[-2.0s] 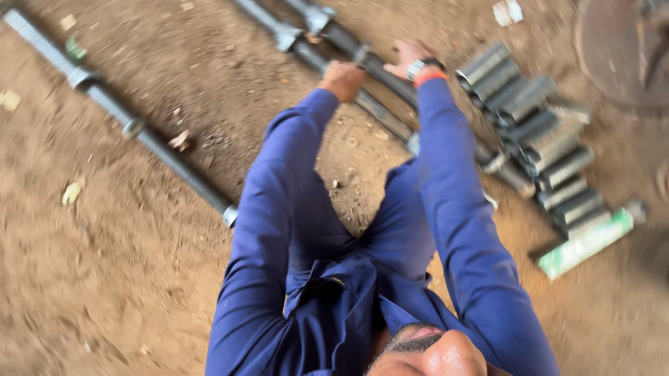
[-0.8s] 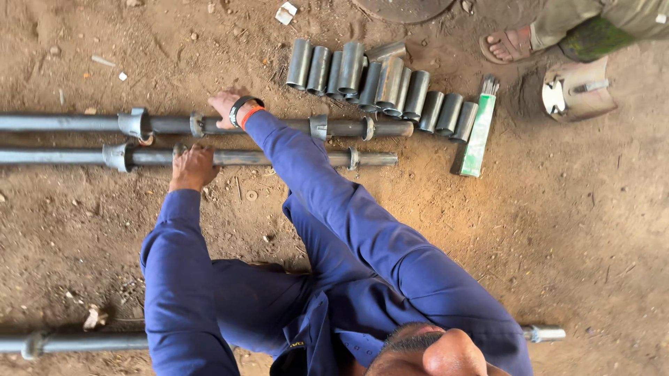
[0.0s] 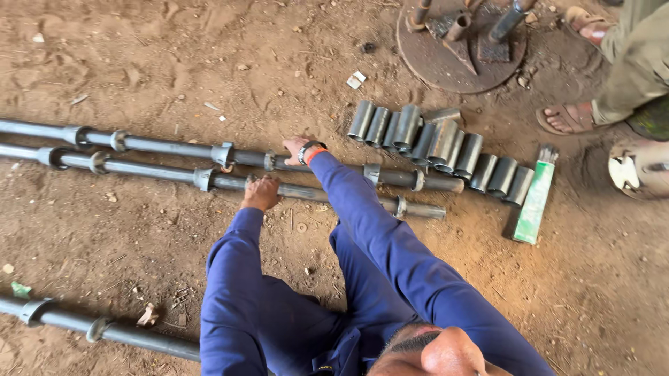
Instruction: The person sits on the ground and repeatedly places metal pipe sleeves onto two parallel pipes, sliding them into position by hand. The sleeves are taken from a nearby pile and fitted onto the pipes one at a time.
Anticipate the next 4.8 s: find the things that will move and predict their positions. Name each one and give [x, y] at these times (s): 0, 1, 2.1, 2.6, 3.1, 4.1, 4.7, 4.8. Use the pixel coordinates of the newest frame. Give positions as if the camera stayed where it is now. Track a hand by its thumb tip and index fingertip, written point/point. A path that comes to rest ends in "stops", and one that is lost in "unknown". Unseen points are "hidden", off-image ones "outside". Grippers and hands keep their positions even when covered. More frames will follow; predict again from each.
left hand: [286, 196]/[280, 180] [282, 190]/[280, 174] [279, 183]/[280, 177] [280, 189]/[280, 182] [284, 198]/[279, 179] [277, 187]/[283, 161] [280, 186]/[286, 166] [280, 193]/[284, 172]
right hand: [275, 167]/[276, 144] [270, 169]/[270, 145] [273, 169]/[273, 148] [267, 173]/[268, 148] [267, 169]/[270, 148] [279, 163]/[276, 155] [282, 164]/[273, 153] [287, 174]/[275, 153]

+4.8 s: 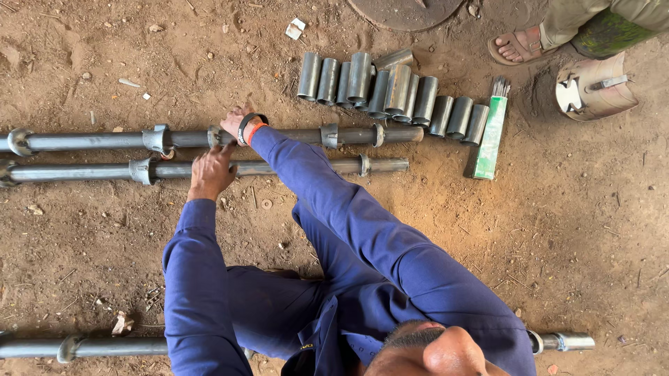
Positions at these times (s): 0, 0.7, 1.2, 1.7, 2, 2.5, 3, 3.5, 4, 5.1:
left hand: [237, 167]/[236, 144] [237, 176]/[234, 155] [238, 176]/[234, 155] [240, 175]/[230, 153] [234, 167]/[231, 154] [230, 163]/[229, 161] [232, 163]/[232, 157] stops
right hand: [238, 145]/[219, 125] [229, 152]/[217, 123] [227, 152]/[215, 122] [222, 154]/[212, 125] [219, 152]/[208, 124] [225, 150]/[216, 120] [218, 154]/[207, 123] [221, 150]/[210, 123] [227, 146]/[218, 121] [223, 151]/[218, 128]

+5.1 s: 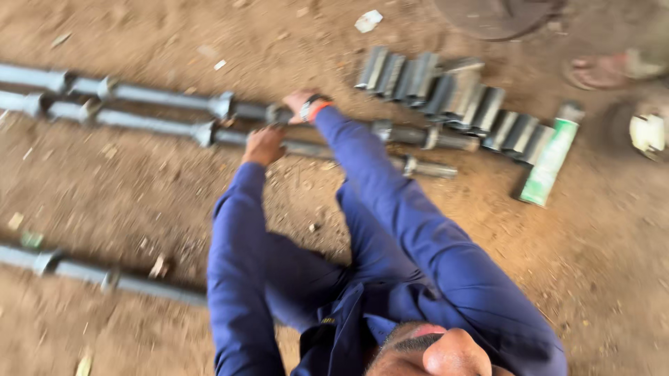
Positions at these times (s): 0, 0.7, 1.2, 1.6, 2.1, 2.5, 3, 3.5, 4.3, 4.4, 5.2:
left hand: [290, 148]/[287, 129] [287, 152]/[285, 133] [287, 151]/[285, 133] [288, 151]/[285, 131] [286, 152]/[285, 131] [286, 151]/[285, 133] [286, 151]/[285, 131] [286, 151]/[285, 131] [283, 131]/[283, 134] stops

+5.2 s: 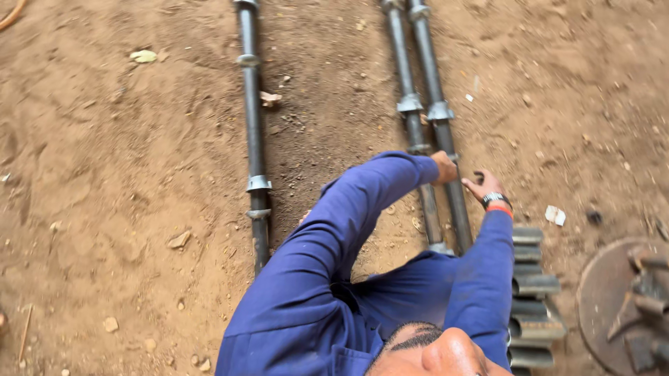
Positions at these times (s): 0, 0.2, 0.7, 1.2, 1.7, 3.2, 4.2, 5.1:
left hand: [437, 180]/[443, 180] [437, 180]/[445, 180] [437, 181]/[444, 179] [437, 182]/[443, 180] [445, 181]/[440, 179] [421, 187]/[436, 178] [440, 180]/[440, 179] [437, 181]/[442, 181]

